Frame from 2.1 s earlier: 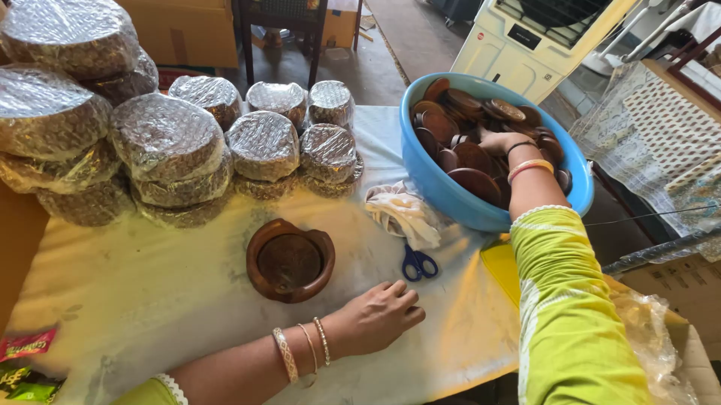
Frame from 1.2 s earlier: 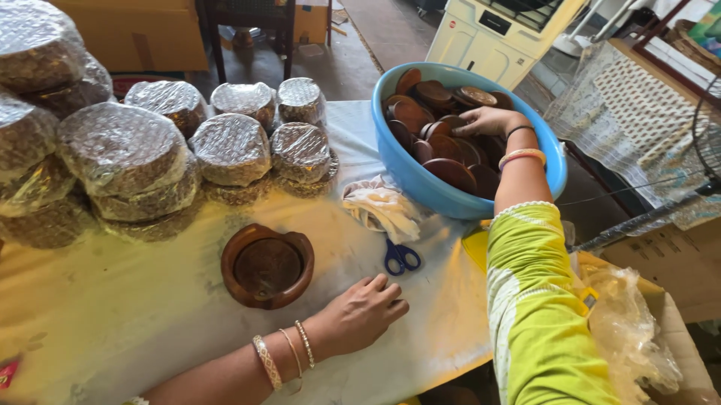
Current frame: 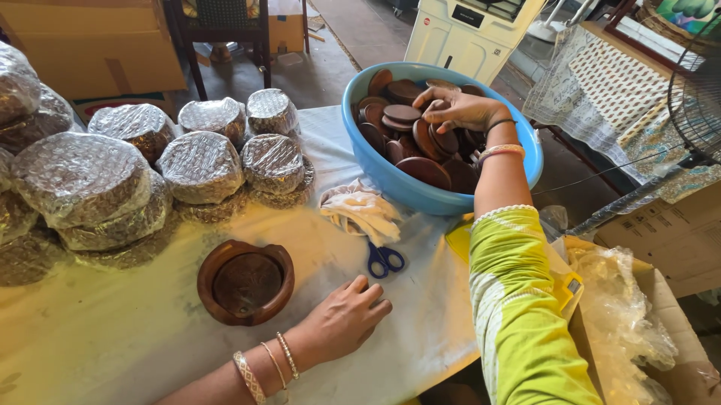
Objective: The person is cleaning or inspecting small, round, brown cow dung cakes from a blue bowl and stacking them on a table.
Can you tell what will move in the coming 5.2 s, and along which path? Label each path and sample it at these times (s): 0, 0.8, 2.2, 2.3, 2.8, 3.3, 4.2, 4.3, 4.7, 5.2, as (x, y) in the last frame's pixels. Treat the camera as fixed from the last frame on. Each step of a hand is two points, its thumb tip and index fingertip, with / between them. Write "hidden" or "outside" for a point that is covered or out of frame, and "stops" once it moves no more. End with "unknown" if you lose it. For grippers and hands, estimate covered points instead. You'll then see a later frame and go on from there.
white wiping cloth: (359, 211) (359, 211) (285, 163) (263, 172) (300, 180) (395, 185) (363, 217) stops
reddish-brown round disc: hidden (400, 93) (270, 202) (276, 207) (304, 228) (315, 242) (348, 271) (349, 272) (343, 280) (343, 280)
left hand: (370, 327)/(380, 312) (361, 250)/(368, 239) (241, 170)/(269, 151) (252, 191)/(266, 182) (298, 217)/(307, 193) (317, 231)/(309, 219) (328, 277)/(350, 238) (326, 278)/(351, 237) (326, 283)/(344, 248) (325, 284)/(343, 250)
right hand: (425, 117)/(415, 107) (410, 100)/(416, 82) (300, 180)/(306, 157) (255, 220)/(266, 169) (294, 176)/(295, 172) (318, 185)/(337, 199) (450, 85)/(451, 83) (439, 90)/(436, 87) (432, 100)/(427, 96) (427, 87)/(425, 91)

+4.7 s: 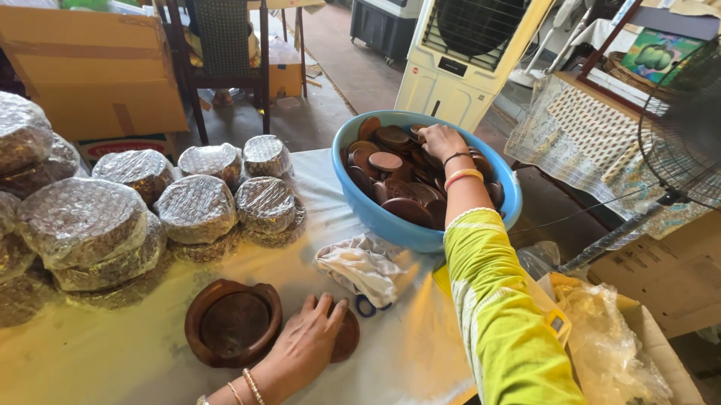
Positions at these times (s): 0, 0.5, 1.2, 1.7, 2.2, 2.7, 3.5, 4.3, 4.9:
dark brown round disc: hidden hidden hidden hidden hidden (424, 133) (299, 215) (232, 327) (241, 321)
left hand: (321, 337)/(340, 300) (320, 338)/(339, 302) (325, 340)/(340, 303) (325, 341)/(341, 303) (327, 343)/(340, 305) (331, 345)/(344, 309) (305, 267)/(290, 261) (154, 239)/(138, 240) (224, 248)/(218, 243)
right hand: (425, 147)/(420, 144) (419, 135)/(417, 139) (419, 134)/(420, 139) (414, 131)/(401, 120) (420, 131)/(418, 129) (435, 120)/(438, 118) (311, 213)/(307, 200) (250, 294)/(244, 288) (250, 349)/(234, 285)

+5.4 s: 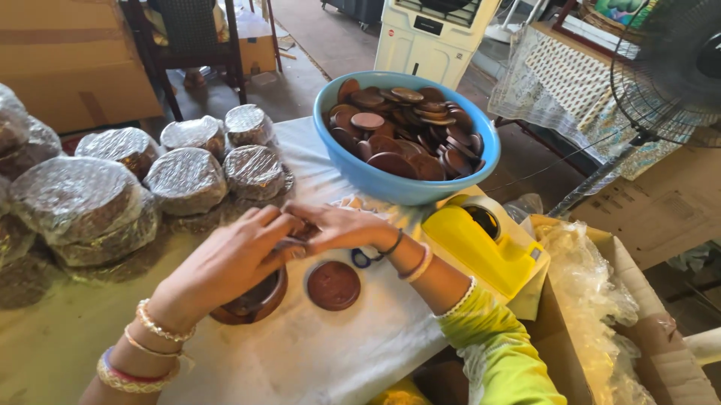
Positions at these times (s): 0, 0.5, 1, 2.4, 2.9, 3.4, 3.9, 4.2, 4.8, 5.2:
dark brown round disc: (296, 235) (327, 272) (330, 266) hidden hidden hidden hidden hidden hidden hidden
left hand: (296, 257)/(294, 232) (314, 273)/(311, 260) (309, 266)/(300, 260) (357, 326)/(352, 321) (354, 325)/(351, 321) (354, 328)/(347, 323) (356, 327)/(349, 320) stops
right hand: (301, 253)/(280, 222) (332, 300)/(317, 256) (346, 305)/(317, 261) (412, 124)/(408, 121) (422, 96)/(415, 98) (413, 121)/(422, 100) (414, 83)/(417, 85) (404, 87)/(405, 79) (446, 89)/(459, 91) (433, 104)/(454, 94)

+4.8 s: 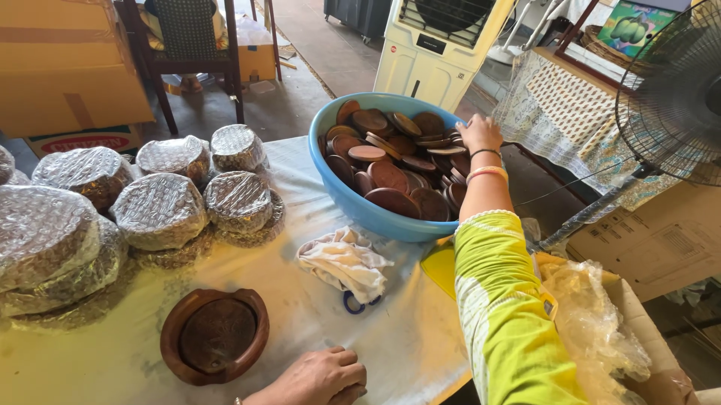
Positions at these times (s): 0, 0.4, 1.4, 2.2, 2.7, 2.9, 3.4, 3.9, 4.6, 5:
right hand: (457, 124)/(469, 126) (442, 137)/(463, 128) (437, 161)/(438, 166) (432, 164)/(446, 170) (441, 152)/(447, 164) (441, 157)/(445, 163) (441, 167)/(449, 174) (436, 171)/(440, 181) (440, 174)/(432, 169) (444, 149)/(442, 138)

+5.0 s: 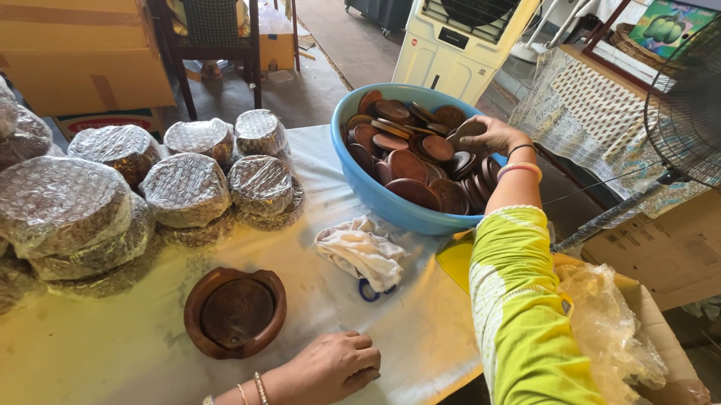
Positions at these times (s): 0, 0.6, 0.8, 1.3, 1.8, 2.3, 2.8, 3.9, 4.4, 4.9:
large brown rimmed disc: (462, 141) (450, 119) (426, 134) (436, 153) (453, 154) (455, 138) (388, 134) (250, 296) (257, 290) (372, 162)
small brown round disc: (473, 133) (472, 105) (442, 112) (439, 142) (436, 152) (436, 152) hidden hidden hidden hidden
left hand: (372, 378)/(365, 372) (371, 376)/(365, 371) (371, 375)/(366, 371) (373, 372)/(365, 367) (376, 360)/(369, 354) (378, 356)/(373, 350) (230, 189)/(228, 190) (249, 217)/(243, 209) (269, 246)/(255, 237) (279, 245)/(275, 221)
right hand: (462, 141)/(461, 130) (465, 100)/(469, 87) (435, 116)/(429, 101) (420, 138)/(414, 121) (423, 147)/(422, 131) (438, 123)/(442, 117) (386, 117)/(396, 106) (262, 283)/(254, 264) (277, 266)/(268, 257) (405, 165)/(397, 154)

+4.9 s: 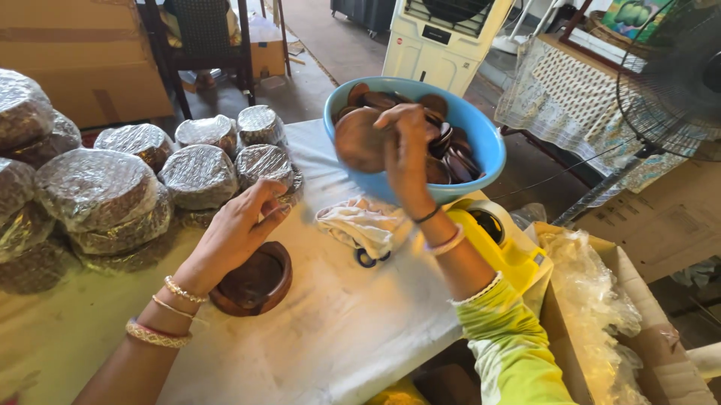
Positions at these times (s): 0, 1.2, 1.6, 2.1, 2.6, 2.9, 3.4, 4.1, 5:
large brown rimmed disc: (363, 139) (390, 163) stops
small dark brown disc: hidden hidden (450, 117) (434, 105) hidden hidden hidden hidden hidden
left hand: (284, 213)/(279, 192) (370, 337)/(368, 333) (370, 332)/(368, 328) (367, 330)/(366, 327) (366, 334)/(367, 331) (363, 331)/(364, 328) (364, 328)/(360, 326) (365, 330)/(362, 326) (397, 137)/(396, 135)
right hand: (391, 136)/(382, 125) (428, 119)/(435, 110) (460, 108)/(454, 99) (439, 90)/(434, 87) (437, 131)/(442, 121) (431, 129)/(435, 117) (426, 124)/(445, 110) (427, 131)/(429, 145) (434, 117)/(436, 127)

